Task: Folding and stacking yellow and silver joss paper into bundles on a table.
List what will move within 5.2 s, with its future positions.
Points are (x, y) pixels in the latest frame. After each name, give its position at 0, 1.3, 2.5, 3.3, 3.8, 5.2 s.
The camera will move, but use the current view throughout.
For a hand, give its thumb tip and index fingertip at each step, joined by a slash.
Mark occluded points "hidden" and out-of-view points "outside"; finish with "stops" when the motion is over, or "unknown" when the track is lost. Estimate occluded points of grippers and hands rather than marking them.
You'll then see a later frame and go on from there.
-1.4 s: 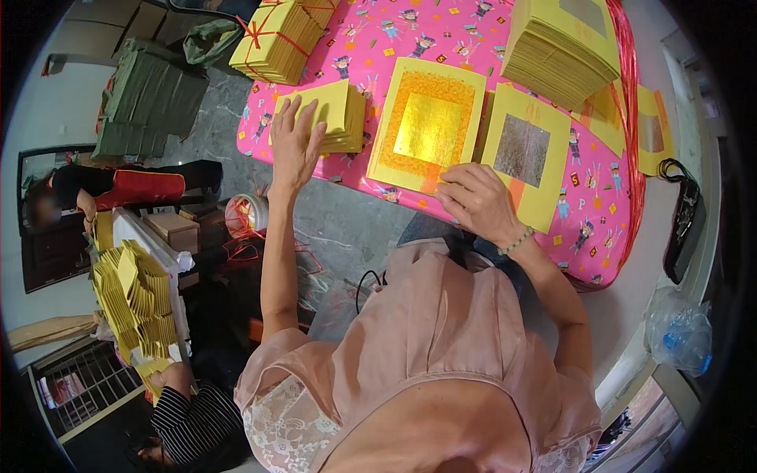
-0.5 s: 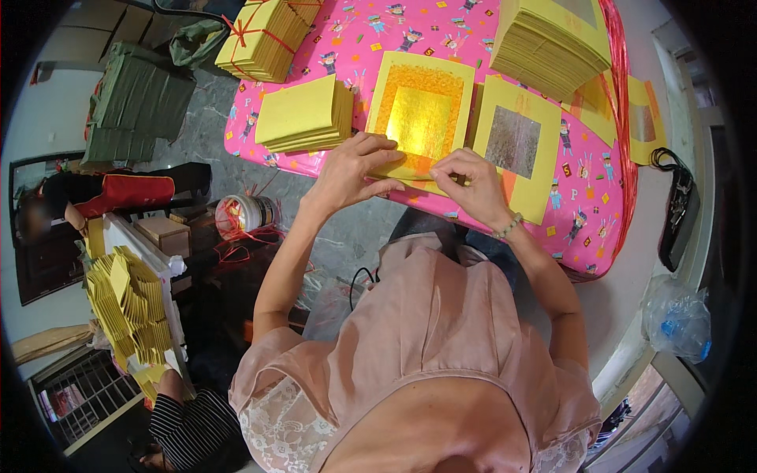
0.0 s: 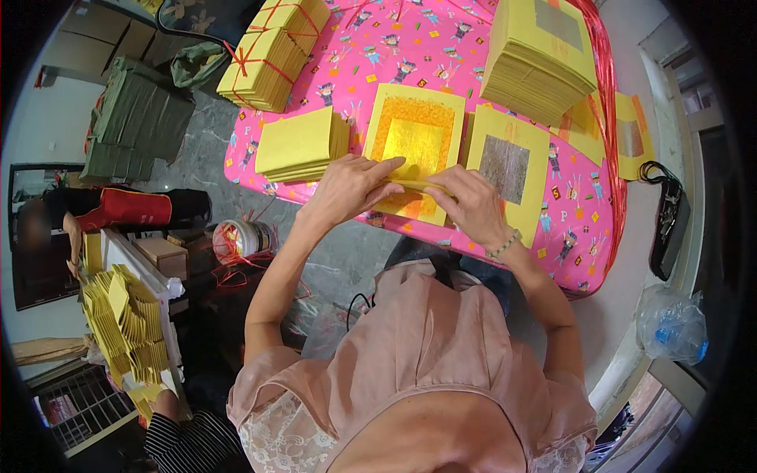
yellow joss paper sheaf with gold foil: (415, 137) (415, 117) (420, 114) (422, 114) (418, 106) (302, 139)
right hand: (431, 192)/(434, 181) (418, 97)/(426, 91) (434, 178)/(430, 134) (438, 155)/(435, 128) (443, 143)/(444, 124) (447, 167)/(445, 149)

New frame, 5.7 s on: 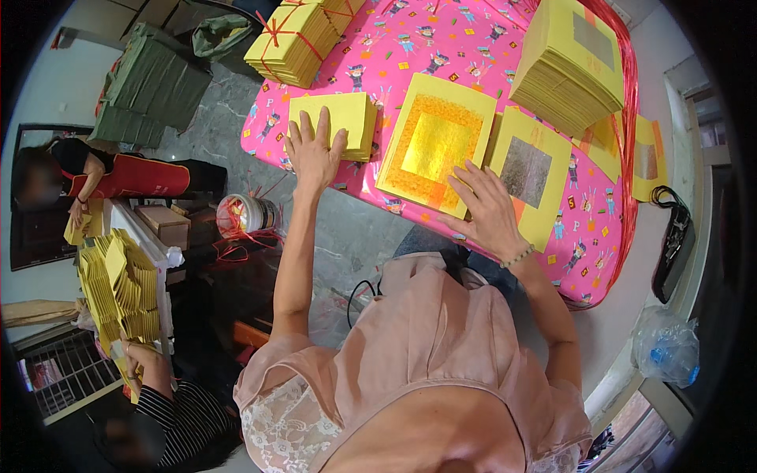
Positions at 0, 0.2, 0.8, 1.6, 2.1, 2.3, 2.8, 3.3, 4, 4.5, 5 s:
yellow joss paper sheaf with gold foil: (329, 119) (329, 120) (318, 109) stops
yellow joss paper sheaf with gold foil: (436, 144) (436, 144) (443, 147) (444, 146) (445, 141) (449, 130) (454, 101) (453, 101) (452, 100) (460, 101) (460, 105)
left hand: (345, 133)/(324, 109) (346, 134)/(325, 108) (374, 156)/(370, 131) (413, 199)/(415, 178) (410, 189)/(413, 175) (408, 179)/(414, 167) (451, 162)/(464, 124) (458, 157)/(464, 117) (457, 158)/(461, 121) (460, 164)/(462, 122) (447, 168)/(447, 119)
right hand: (444, 213)/(453, 179) (445, 215)/(453, 182) (449, 204)/(453, 198) (450, 196)/(452, 195) (450, 195)/(453, 189) (450, 194)/(453, 183) (475, 96)/(480, 93) (455, 90)/(461, 84) (458, 104)/(463, 84) (457, 177)/(461, 135) (453, 179)/(455, 139)

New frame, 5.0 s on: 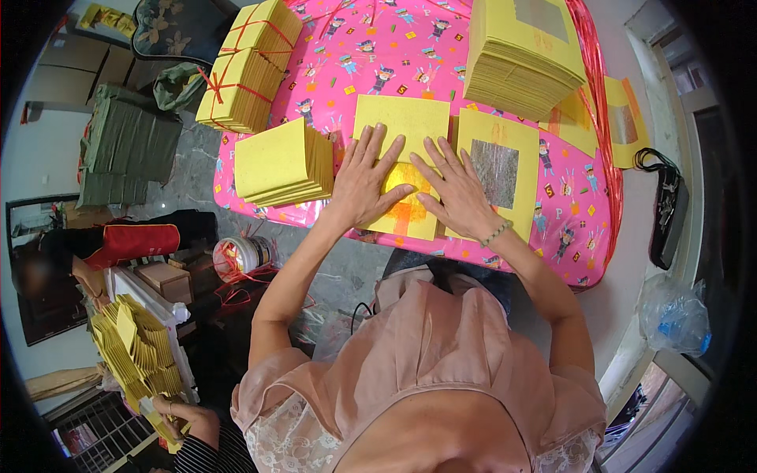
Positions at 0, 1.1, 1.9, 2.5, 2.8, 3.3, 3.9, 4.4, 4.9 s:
yellow joss paper sheaf with gold foil: (401, 130) (397, 123) (315, 145) (281, 156) (283, 159) (280, 163) (274, 164) (268, 160) (268, 161)
left hand: (411, 188)/(401, 137) (367, 142)/(343, 115) (280, 170)/(252, 145) (259, 175)/(244, 164) (262, 173)/(248, 162) (252, 180)/(246, 172) stops
right hand: (420, 196)/(414, 156) (436, 154)/(447, 125) (361, 142)/(363, 129) (302, 149)/(314, 138) (303, 155)/(317, 145) (302, 164)/(315, 131) (296, 162)/(298, 125) (342, 180)/(342, 177) (342, 189)/(332, 182)

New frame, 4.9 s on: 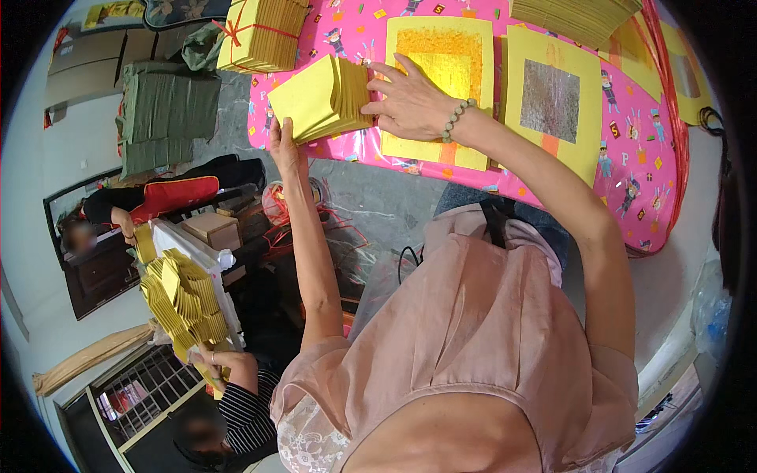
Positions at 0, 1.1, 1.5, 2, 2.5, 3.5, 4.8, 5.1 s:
yellow joss paper sheaf with silver foil: (550, 104) (550, 104) (550, 104) (546, 107) (546, 102) (555, 92) (546, 71) (546, 70)
left hand: (284, 118)/(282, 108) (269, 103)/(259, 95) (409, 104)/(408, 80) (523, 172)/(532, 153) (523, 169)/(529, 148) (548, 137)/(583, 118) unknown
right hand: (381, 117)/(370, 111) (560, 117)/(556, 105) (571, 186)/(577, 160) (572, 181)/(575, 175) (573, 171)/(577, 170) (589, 121)/(592, 100) (548, 39)/(544, 37) (547, 41)/(545, 37)

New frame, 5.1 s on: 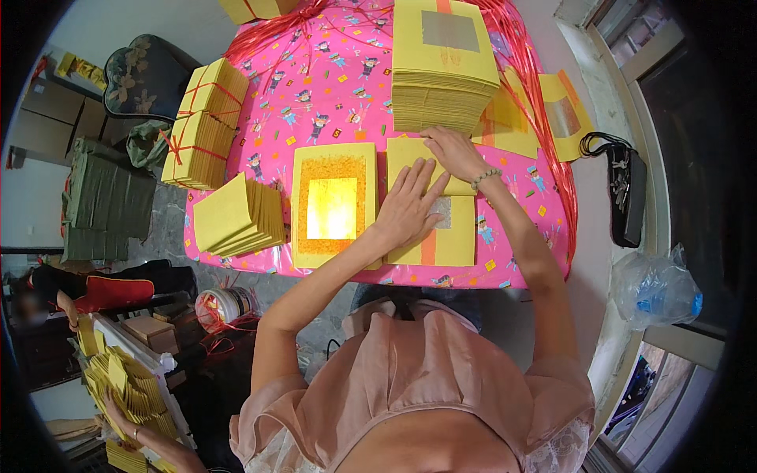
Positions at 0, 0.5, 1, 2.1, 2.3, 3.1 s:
right hand: (427, 142)/(426, 138) (429, 145)/(428, 142) (429, 148)/(427, 141) (428, 150)/(426, 142) (429, 149)/(427, 141) (444, 213)/(444, 179)

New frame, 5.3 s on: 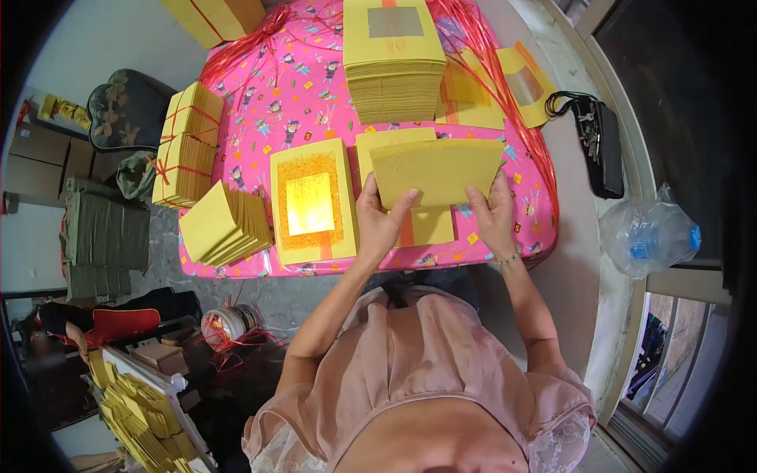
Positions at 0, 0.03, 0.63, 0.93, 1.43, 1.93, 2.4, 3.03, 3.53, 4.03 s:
yellow joss paper sheaf with silver foil: (435, 173) (434, 172) (432, 174) (470, 178) (495, 181) (490, 187) stops
left hand: (414, 189)/(400, 169) (414, 189)/(400, 170) (420, 198)/(410, 178) (446, 190)/(442, 175) (477, 188)/(464, 169) (481, 244)/(486, 208) (479, 242)/(483, 208) (414, 248)/(422, 213) (397, 248)/(400, 216) (399, 247)/(398, 222)
right hand: (468, 187)/(475, 164) (469, 187)/(475, 163) (470, 184)/(458, 179) (508, 186)/(501, 181) (517, 198)/(512, 195) (508, 202)/(507, 198) (515, 210)/(530, 199) (467, 224)/(469, 205) (447, 241)/(445, 223) (447, 241)/(447, 227)

